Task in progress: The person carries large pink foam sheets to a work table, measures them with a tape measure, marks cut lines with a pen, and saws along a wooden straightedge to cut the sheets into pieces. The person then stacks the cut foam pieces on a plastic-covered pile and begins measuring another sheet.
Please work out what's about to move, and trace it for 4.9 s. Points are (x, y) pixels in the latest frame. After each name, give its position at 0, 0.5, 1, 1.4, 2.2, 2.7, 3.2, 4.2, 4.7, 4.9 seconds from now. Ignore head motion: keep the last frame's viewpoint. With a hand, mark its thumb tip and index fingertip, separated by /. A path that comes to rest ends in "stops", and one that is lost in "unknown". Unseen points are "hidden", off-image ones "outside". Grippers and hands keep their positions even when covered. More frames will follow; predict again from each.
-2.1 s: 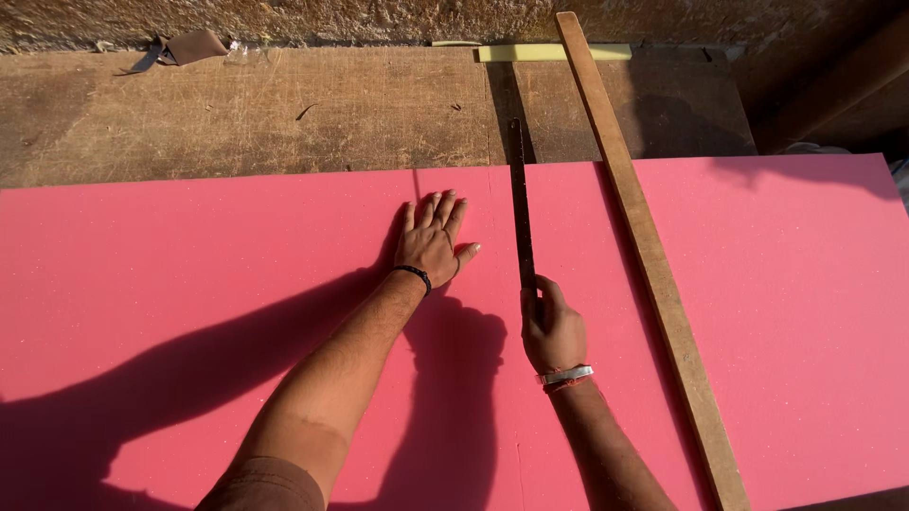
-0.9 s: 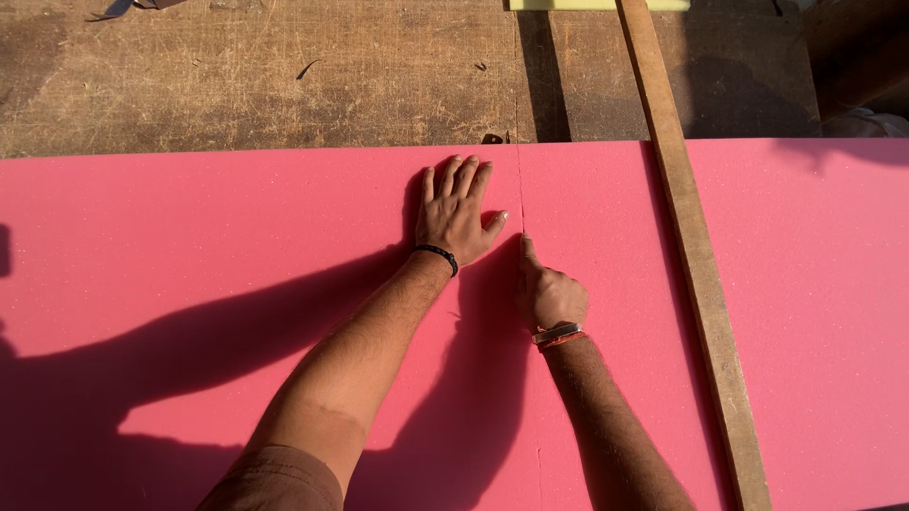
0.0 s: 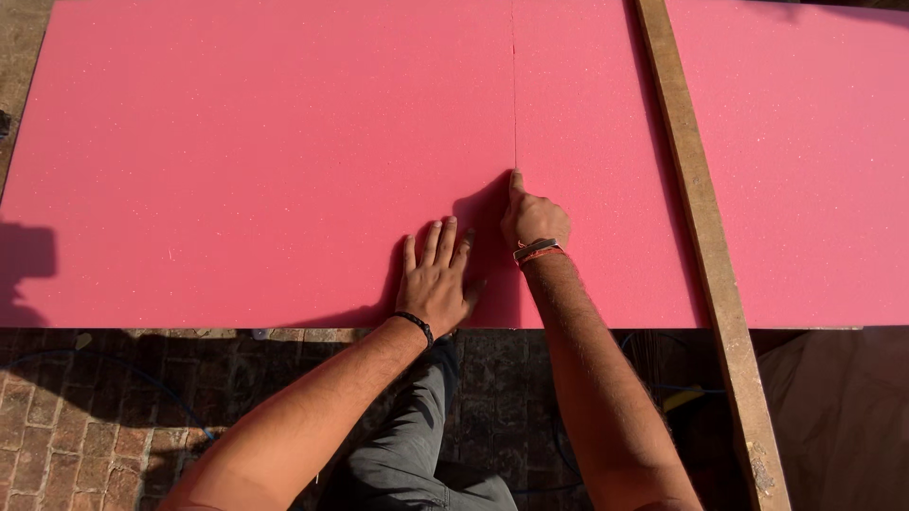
thin hacksaw blade: (516, 142) (514, 322) (521, 388) (559, 260) (516, 31) (520, 73) (523, 185) (523, 356) (538, 115) (521, 59)
left hand: (479, 282)/(465, 237) (484, 244)/(469, 195) (484, 246)/(470, 198) (488, 224)/(475, 172) (494, 124)/(471, 62) (476, 142)/(481, 79) (492, 129)/(477, 78) (466, 271)/(448, 218) (468, 189)/(456, 134) (446, 145)/(469, 81)
right hand: (514, 204)/(518, 170) (514, 383)/(520, 344) (522, 483)/(532, 446) (555, 369)/(583, 338) (512, 101)/(525, 65) (510, 134)/(526, 110) (525, 247)/(527, 213) (533, 465)/(560, 435) (535, 201)/(558, 161) (522, 135)/(538, 96)

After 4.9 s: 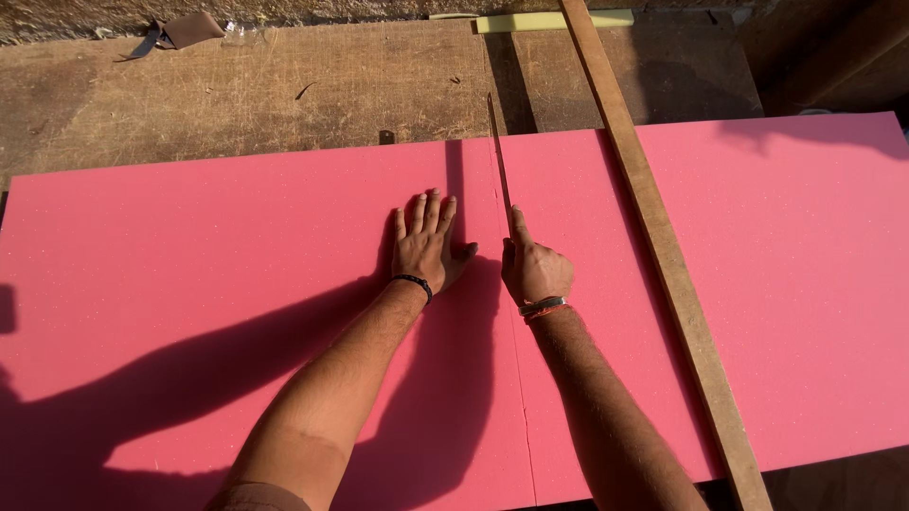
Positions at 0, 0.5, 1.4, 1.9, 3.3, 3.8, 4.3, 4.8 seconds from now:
thin hacksaw blade: (501, 170) (486, 138) (511, 306) (530, 476) outside hidden hidden hidden
pink foam piece: (241, 334) (241, 334) (241, 334) (241, 334) (241, 334) (241, 334) (241, 334) (257, 322)
left hand: (432, 253)/(451, 194) (458, 243)/(457, 184) (484, 250)/(460, 202) (455, 428)/(430, 369) (92, 468)/(116, 448) (293, 504)/(316, 472) (387, 482)/(396, 473) (288, 410)/(309, 414)
right hand: (509, 244)/(522, 206) (493, 222)/(502, 182) (522, 371)/(519, 332) outside (188, 478)/(212, 454) outside outside (538, 484)/(549, 457)

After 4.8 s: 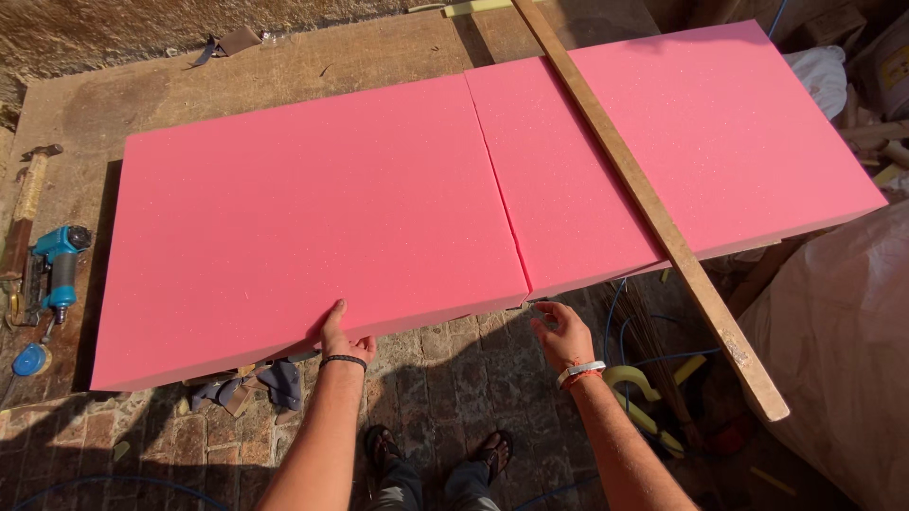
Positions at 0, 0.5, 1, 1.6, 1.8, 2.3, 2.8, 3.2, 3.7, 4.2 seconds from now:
pink foam piece: (313, 220) (270, 267) (288, 316) (373, 489) outside outside outside outside outside outside
left hand: (337, 299)/(351, 315) (268, 372)/(282, 384) (291, 503)/(294, 488) (277, 306)/(334, 212) (311, 438)/(381, 321) outside outside outside outside outside
right hand: (532, 319)/(539, 304) (445, 326)/(449, 326) (462, 407)/(487, 379) outside outside outside outside outside outside outside

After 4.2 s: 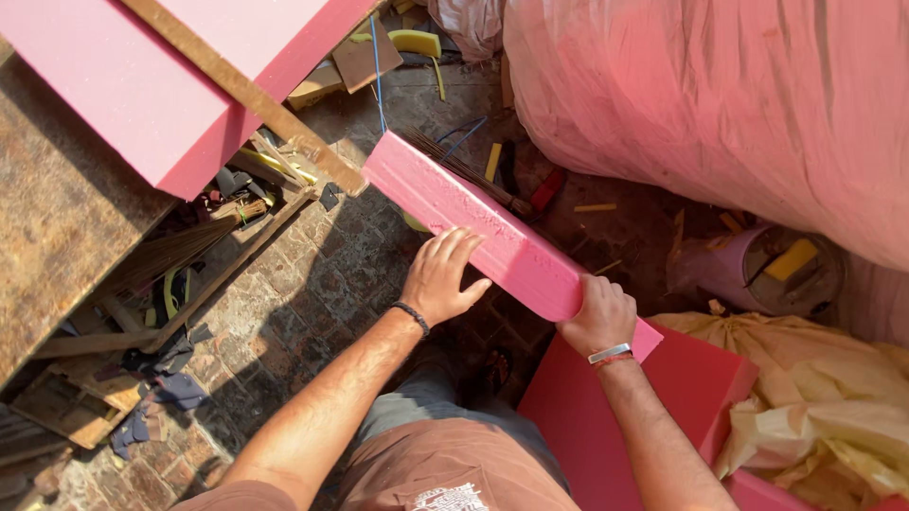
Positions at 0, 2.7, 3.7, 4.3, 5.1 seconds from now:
long wooden straightedge: (227, 78) hidden hidden (140, 99) outside
pink foam piece: (504, 248) (596, 201) stops
right hand: (564, 310)/(580, 282) outside (591, 369)/(599, 355) (320, 224)/(339, 180) (145, 387)/(148, 359)

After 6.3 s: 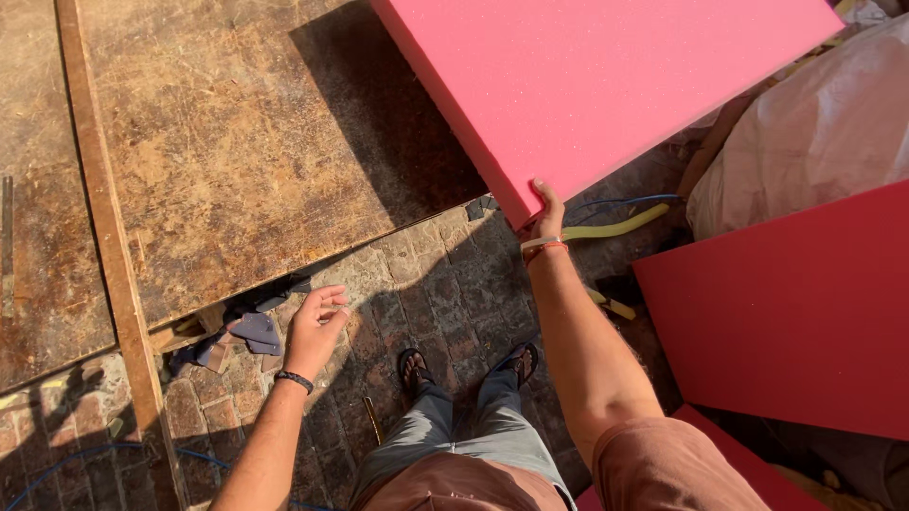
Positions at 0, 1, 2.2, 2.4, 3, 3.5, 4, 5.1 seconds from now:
pink foam piece: (596, 78) (607, 316) (698, 258) stops
long pink foam sheet: (739, 468) (739, 468) (739, 468) (739, 468) (739, 468) outside outside outside
left hand: (344, 309)/(339, 287) (529, 298)/(571, 231) (784, 324)/(800, 297) (783, 352)/(779, 339) outside outside outside outside
right hand: (539, 174)/(529, 180) outside (835, 496)/(820, 484) outside outside outside outside outside

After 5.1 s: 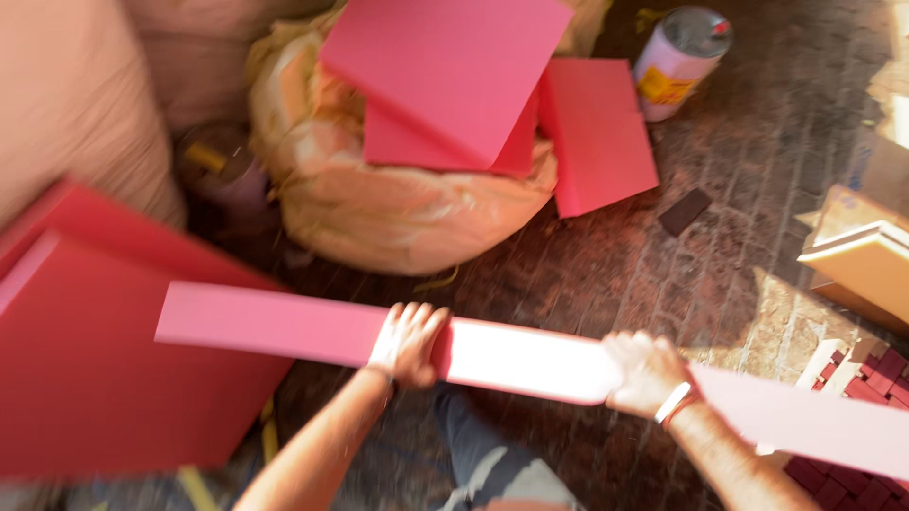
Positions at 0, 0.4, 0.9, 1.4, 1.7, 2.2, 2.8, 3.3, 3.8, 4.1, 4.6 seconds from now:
long pink foam sheet: (540, 362) (515, 379) hidden hidden outside outside outside outside hidden hidden hidden
left hand: (424, 366)/(441, 315) (381, 452)/(378, 374) unknown
right hand: (614, 391)/(610, 356) (647, 390)/(629, 324) unknown

